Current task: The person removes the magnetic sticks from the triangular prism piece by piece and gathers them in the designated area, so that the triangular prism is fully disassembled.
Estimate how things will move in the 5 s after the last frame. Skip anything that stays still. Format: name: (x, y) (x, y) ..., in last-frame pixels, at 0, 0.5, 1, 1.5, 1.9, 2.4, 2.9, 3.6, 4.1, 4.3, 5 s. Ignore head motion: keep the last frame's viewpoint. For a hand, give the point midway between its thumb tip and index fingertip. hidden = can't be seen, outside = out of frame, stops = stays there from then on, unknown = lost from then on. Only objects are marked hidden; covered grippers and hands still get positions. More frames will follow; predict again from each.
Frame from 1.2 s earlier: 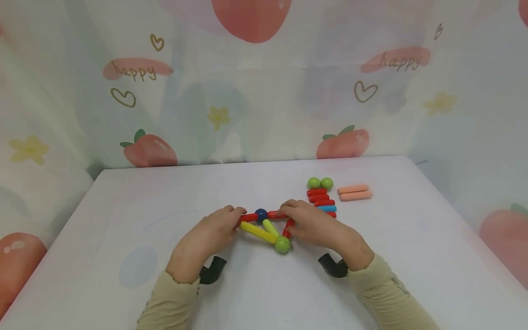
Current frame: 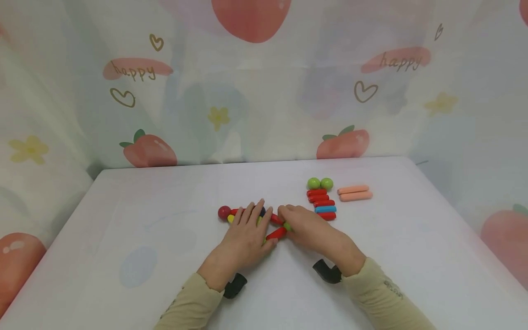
green magnetic ball: (288, 227) (286, 229) (290, 223) (293, 205) (298, 189) (307, 174) (310, 170) stops
right hand: (291, 230) (288, 234) (296, 228) (299, 210) (304, 194) (313, 179) (315, 173) (317, 169) (316, 172) (316, 172) (324, 160)

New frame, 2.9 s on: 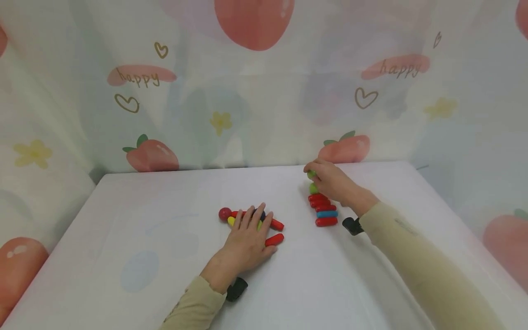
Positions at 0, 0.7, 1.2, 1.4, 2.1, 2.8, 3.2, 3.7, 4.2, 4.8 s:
right hand: (317, 177) (318, 174) (317, 176) (317, 177) (326, 164) (318, 186) (302, 206) (287, 231) (279, 246) (284, 245)

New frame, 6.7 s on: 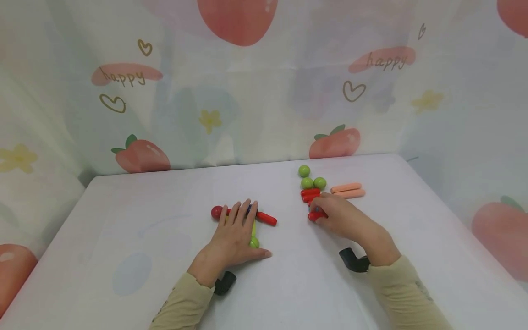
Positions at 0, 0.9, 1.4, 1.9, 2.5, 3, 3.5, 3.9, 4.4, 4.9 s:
red magnetic stick: hidden (270, 224) (279, 225) (280, 226) (279, 226) (279, 228) (282, 231) (291, 222) (298, 218) (309, 217)
green magnetic ball: hidden (257, 252) (272, 255) (273, 254) (273, 254) hidden hidden hidden hidden (275, 253)
lime green magnetic stick: hidden (256, 234) (266, 236) (268, 235) (268, 235) hidden hidden hidden hidden (269, 235)
right hand: (324, 218) (317, 221) (290, 229) (285, 229) (286, 229) (286, 230) (290, 231) (300, 224) (304, 219) (314, 221)

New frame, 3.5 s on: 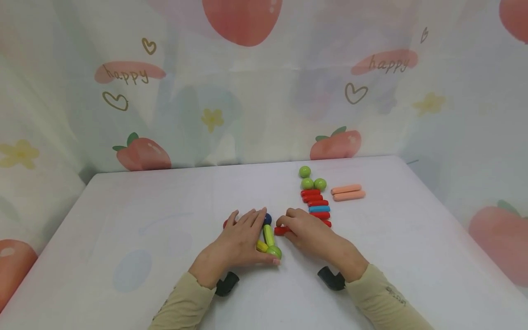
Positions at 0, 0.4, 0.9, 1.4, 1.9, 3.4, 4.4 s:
red magnetic stick: (282, 231) (291, 223) (298, 218) (310, 217) (315, 223) (319, 228) (327, 229)
green magnetic ball: hidden hidden hidden (275, 253) (274, 253) (276, 253) (287, 238)
right hand: (291, 232) (300, 225) (305, 219) (314, 222) (320, 224) (321, 227) (292, 241)

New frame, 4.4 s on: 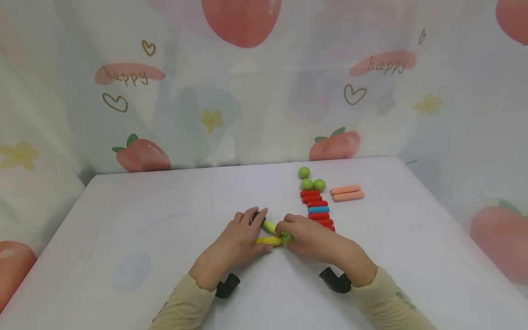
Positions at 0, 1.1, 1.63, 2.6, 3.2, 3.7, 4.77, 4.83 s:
green magnetic ball: (286, 238) (286, 240) (289, 242) (299, 224) (303, 205) (305, 194) (319, 170) (319, 169)
right hand: (292, 242) (290, 245) (292, 248) (304, 230) (308, 210) (310, 200) (322, 174) (322, 172)

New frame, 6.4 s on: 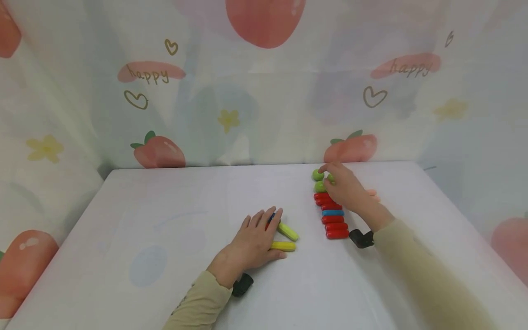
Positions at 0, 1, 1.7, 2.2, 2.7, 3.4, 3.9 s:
lime green magnetic stick: (289, 232) (288, 232) (288, 231) (287, 230) (288, 229) (291, 231) (298, 224)
right hand: (331, 178) (310, 211) (296, 232) (295, 231) (295, 231) (297, 235) (304, 228)

